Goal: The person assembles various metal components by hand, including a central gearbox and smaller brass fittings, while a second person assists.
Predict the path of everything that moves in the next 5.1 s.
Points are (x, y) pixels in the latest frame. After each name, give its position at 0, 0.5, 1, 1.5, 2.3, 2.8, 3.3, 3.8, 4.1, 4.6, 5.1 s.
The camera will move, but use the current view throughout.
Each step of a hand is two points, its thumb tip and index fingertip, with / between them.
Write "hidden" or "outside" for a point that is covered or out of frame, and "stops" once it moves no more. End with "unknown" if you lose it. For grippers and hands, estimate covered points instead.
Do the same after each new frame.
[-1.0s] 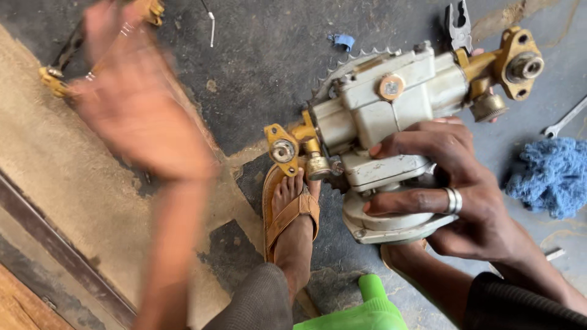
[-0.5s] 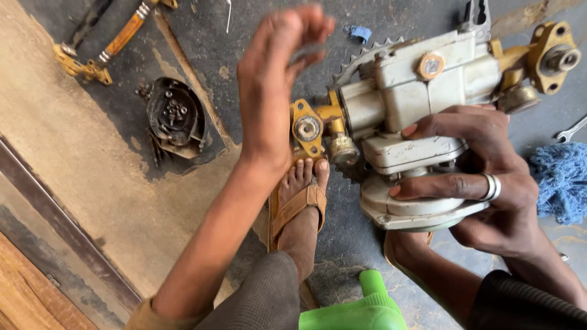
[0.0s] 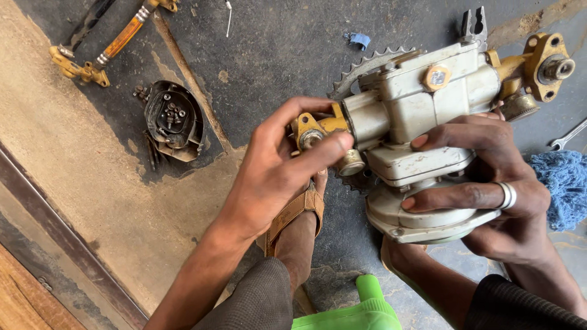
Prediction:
silver gearbox with brass fittings: (427, 124) (420, 125) (419, 123) (417, 125) (418, 125) (414, 123) (414, 124) (402, 128) (398, 131) (407, 127) (425, 125)
left hand: (341, 140)/(341, 118) (345, 133)/(342, 118) (342, 124)/(344, 113) (349, 113)/(345, 112) (190, 72)/(230, 47) (260, 51)/(312, 15) (302, 128)/(305, 103) (322, 119)/(326, 101) (315, 113)/(326, 100) (301, 98)/(310, 93) (320, 98)/(331, 88)
right hand: (441, 221)/(412, 200) (424, 218)/(397, 200) (433, 222)/(397, 196) (431, 225)/(394, 201) (428, 216)/(401, 204) (432, 222)/(399, 202) (420, 217)/(393, 201) (379, 221)/(370, 199) (388, 232)/(369, 178) (416, 244)/(372, 151) (441, 197)/(480, 159)

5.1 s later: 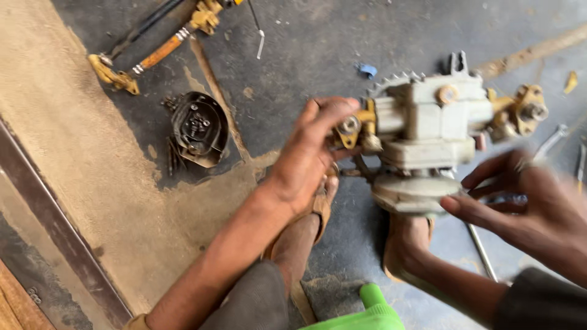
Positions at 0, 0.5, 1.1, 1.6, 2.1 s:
silver gearbox with brass fittings: (433, 133) (427, 133) (439, 132) (463, 138) (498, 138)
left hand: (347, 107)/(348, 104) (344, 116)/(339, 106) (362, 119)/(351, 107) (181, 30)/(162, 24) (138, 58)/(127, 47)
right hand: (442, 202)/(469, 172) (432, 209)/(432, 198) (421, 198)/(431, 186) (472, 199)/(470, 188) (505, 184)/(523, 182)

